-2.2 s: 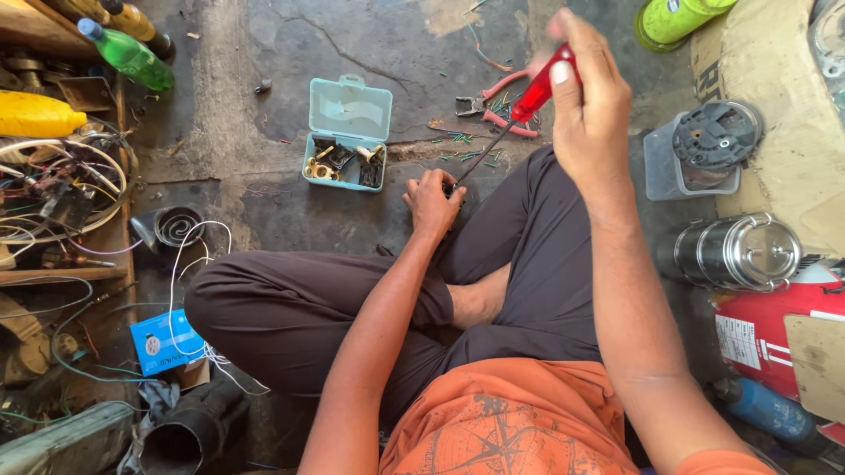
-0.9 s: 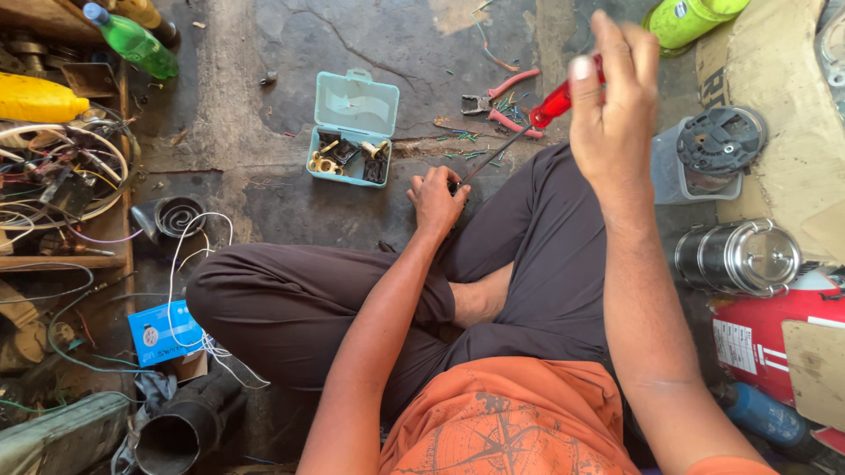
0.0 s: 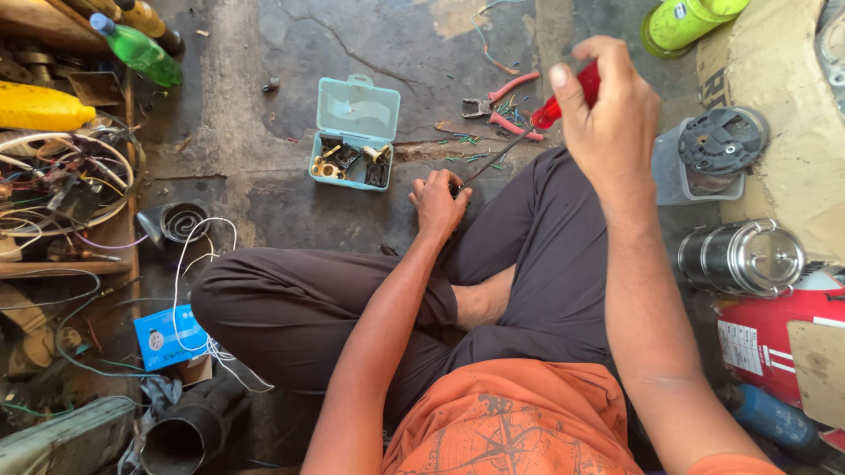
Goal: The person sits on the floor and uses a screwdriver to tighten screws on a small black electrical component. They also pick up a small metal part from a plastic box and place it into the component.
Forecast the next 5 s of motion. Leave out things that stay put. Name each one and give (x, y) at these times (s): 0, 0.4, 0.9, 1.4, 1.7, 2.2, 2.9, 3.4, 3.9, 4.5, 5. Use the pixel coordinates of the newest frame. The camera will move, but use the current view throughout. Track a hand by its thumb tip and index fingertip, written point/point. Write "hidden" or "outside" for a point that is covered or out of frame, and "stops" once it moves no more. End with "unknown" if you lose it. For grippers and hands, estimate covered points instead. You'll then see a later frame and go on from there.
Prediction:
red-handled screwdriver: (536, 124) (534, 130) (537, 121) (532, 131) (569, 102) (512, 116) (502, 128) (501, 126) stops
small black electrical component: (456, 190) (455, 189) (454, 188) (454, 188) (451, 183) (441, 211) stops
left hand: (469, 192)/(457, 185) (467, 190)/(457, 184) (466, 188)/(457, 183) (467, 185)/(457, 179) (464, 179)/(453, 176) (339, 147)/(336, 142) (381, 190)/(371, 180) (397, 177)/(377, 163) (351, 175)/(350, 170) (382, 177)/(381, 177) (379, 180)/(380, 184)
right hand: (553, 77)/(578, 52) (550, 87)/(574, 69) (563, 83)/(581, 46) (543, 93)/(567, 77) (594, 80)/(615, 59) (565, 74)/(568, 79) (548, 105)/(553, 98) (544, 103)/(546, 97) (543, 103)/(544, 98) (537, 104)/(538, 100) (535, 104)/(534, 101)

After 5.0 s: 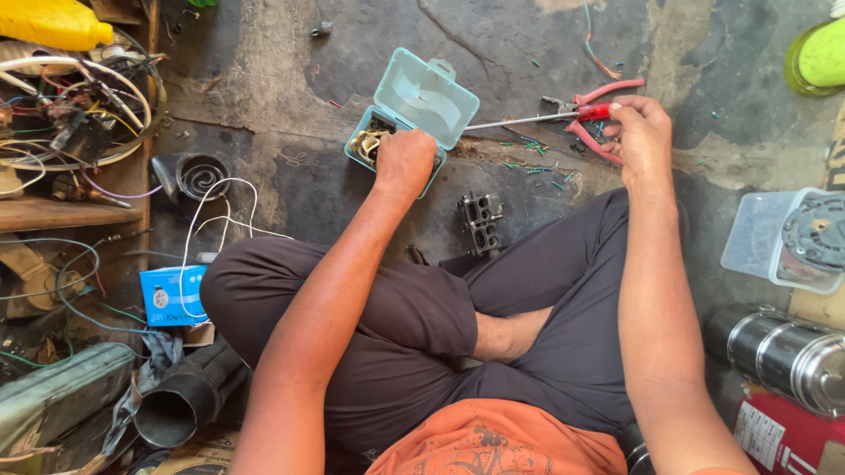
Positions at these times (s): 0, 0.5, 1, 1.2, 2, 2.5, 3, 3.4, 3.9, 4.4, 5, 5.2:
left hand: (419, 152)/(419, 157) (416, 148)/(416, 149) (404, 143)/(396, 134) (424, 154)/(418, 146) (430, 155)/(421, 150) (427, 159)/(422, 156) (427, 159)/(423, 155) (418, 149)/(420, 152) (417, 153)/(419, 154) (427, 159)/(423, 156) (410, 125)/(412, 131) (425, 133)/(417, 144)

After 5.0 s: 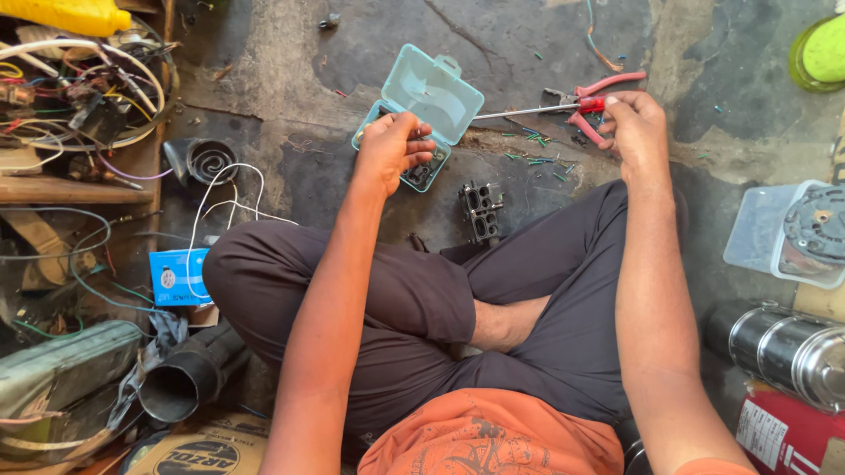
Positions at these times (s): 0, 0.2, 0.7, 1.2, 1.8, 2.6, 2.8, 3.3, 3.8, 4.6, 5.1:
small metal screw: hidden hidden hidden hidden hidden hidden hidden hidden hidden (493, 165) (519, 170)
left hand: (415, 118)/(417, 124) (430, 127)/(421, 138) (436, 154)/(430, 148) (428, 148)/(428, 148) (421, 129)/(420, 131) (424, 141)/(426, 144) (428, 144)/(425, 145) (435, 142)/(437, 148) (433, 125)/(421, 130) (490, 170)/(480, 167) (496, 206)/(472, 171)
right hand: (610, 101)/(607, 101) (612, 101)/(609, 102) (611, 104)/(609, 103) (609, 106)/(608, 103) (606, 104)/(605, 103) (603, 106)/(604, 103) (603, 107)/(603, 104) (602, 107)/(602, 104) (606, 100)/(607, 94) (506, 170)/(502, 162) (515, 174)/(516, 163)

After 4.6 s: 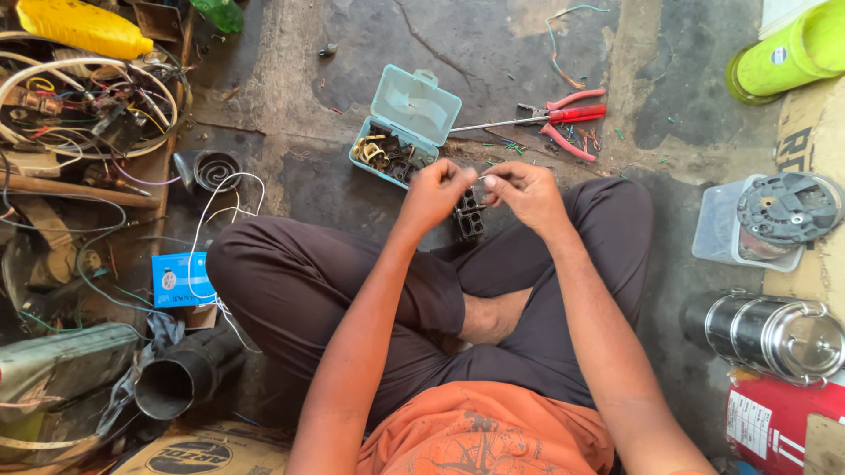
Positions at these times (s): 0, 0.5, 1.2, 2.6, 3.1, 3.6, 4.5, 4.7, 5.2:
small black electrical component: (469, 215) (477, 212) (489, 199) (489, 196) (487, 196) (488, 196) (487, 195) (492, 193) (495, 193)
small metal screw: (478, 178) (502, 181) hidden hidden hidden hidden hidden hidden hidden
left hand: (475, 182)/(466, 182) (483, 219)/(460, 188) (491, 214)/(487, 184) (495, 212)/(487, 187) (493, 211)/(486, 190) (471, 166)/(484, 156) (476, 170)/(471, 159) (492, 203)/(482, 172) (492, 208)/(486, 180)
right hand: (490, 181)/(486, 175) (499, 185)/(499, 175) (508, 189)/(506, 181) (497, 177)/(512, 188) (499, 179)/(510, 185) (503, 173)/(505, 164) (513, 185)/(513, 177) (515, 197)/(517, 193) (515, 198)/(516, 195)

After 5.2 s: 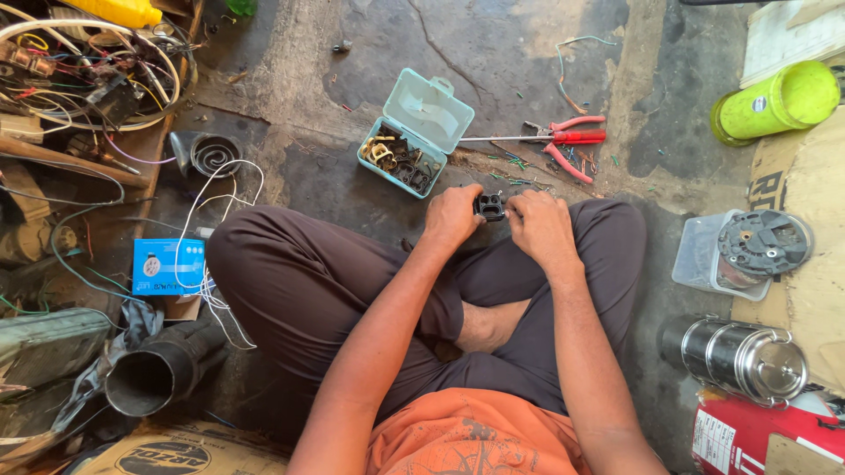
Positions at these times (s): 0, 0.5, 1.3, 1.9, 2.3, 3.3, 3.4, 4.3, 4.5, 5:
small metal screw: hidden hidden hidden hidden hidden hidden hidden (539, 184) (544, 183) (509, 201)
left hand: (483, 221)/(479, 193) (484, 221)/(480, 194) (485, 220)/(481, 194) (486, 220)/(481, 194) (484, 219)/(480, 193) (497, 195)/(456, 191) (483, 172)/(465, 187) (464, 211)/(484, 173) (473, 211)/(477, 176) (478, 212)/(459, 178)
right hand: (508, 213)/(509, 210) (510, 214)/(510, 211) (508, 214)/(509, 210) (508, 213)/(509, 209) (504, 207)/(513, 209) (513, 196)/(516, 190) (504, 198)/(506, 190) (548, 189)/(535, 169) (549, 186)/(546, 176) (514, 200)/(505, 189)

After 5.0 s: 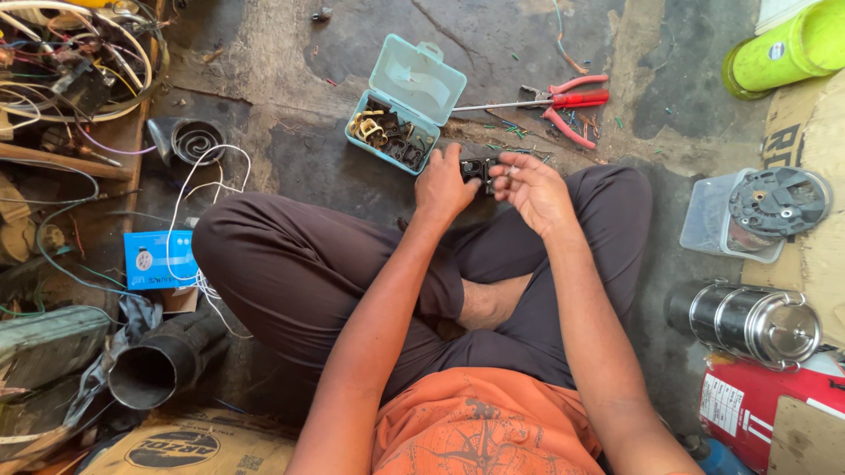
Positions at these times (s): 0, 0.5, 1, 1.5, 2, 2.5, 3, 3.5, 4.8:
red-handled screwdriver: (541, 103) (541, 103) (541, 103) (541, 103) (541, 103) (541, 103) (542, 103) (586, 103) (578, 212)
small black electrical component: (478, 173) (482, 174) (484, 172) (485, 172) (489, 171) (485, 172) (495, 193) (498, 190) (505, 189)
left hand: (478, 184)/(457, 150) (483, 195)/(470, 161) (489, 194)/(480, 162) (491, 191)/(484, 161) (491, 192)/(483, 163) (489, 190)/(483, 161) (470, 205)/(483, 173) (483, 176)/(487, 163) (499, 173)/(495, 162)
right hand: (515, 170)/(504, 158) (497, 176)/(496, 165) (502, 170)/(499, 162) (501, 169)/(497, 161) (497, 167)/(504, 164) (491, 157)/(512, 172) (581, 121)/(579, 86) (616, 128)/(637, 108) (624, 227)/(674, 202)

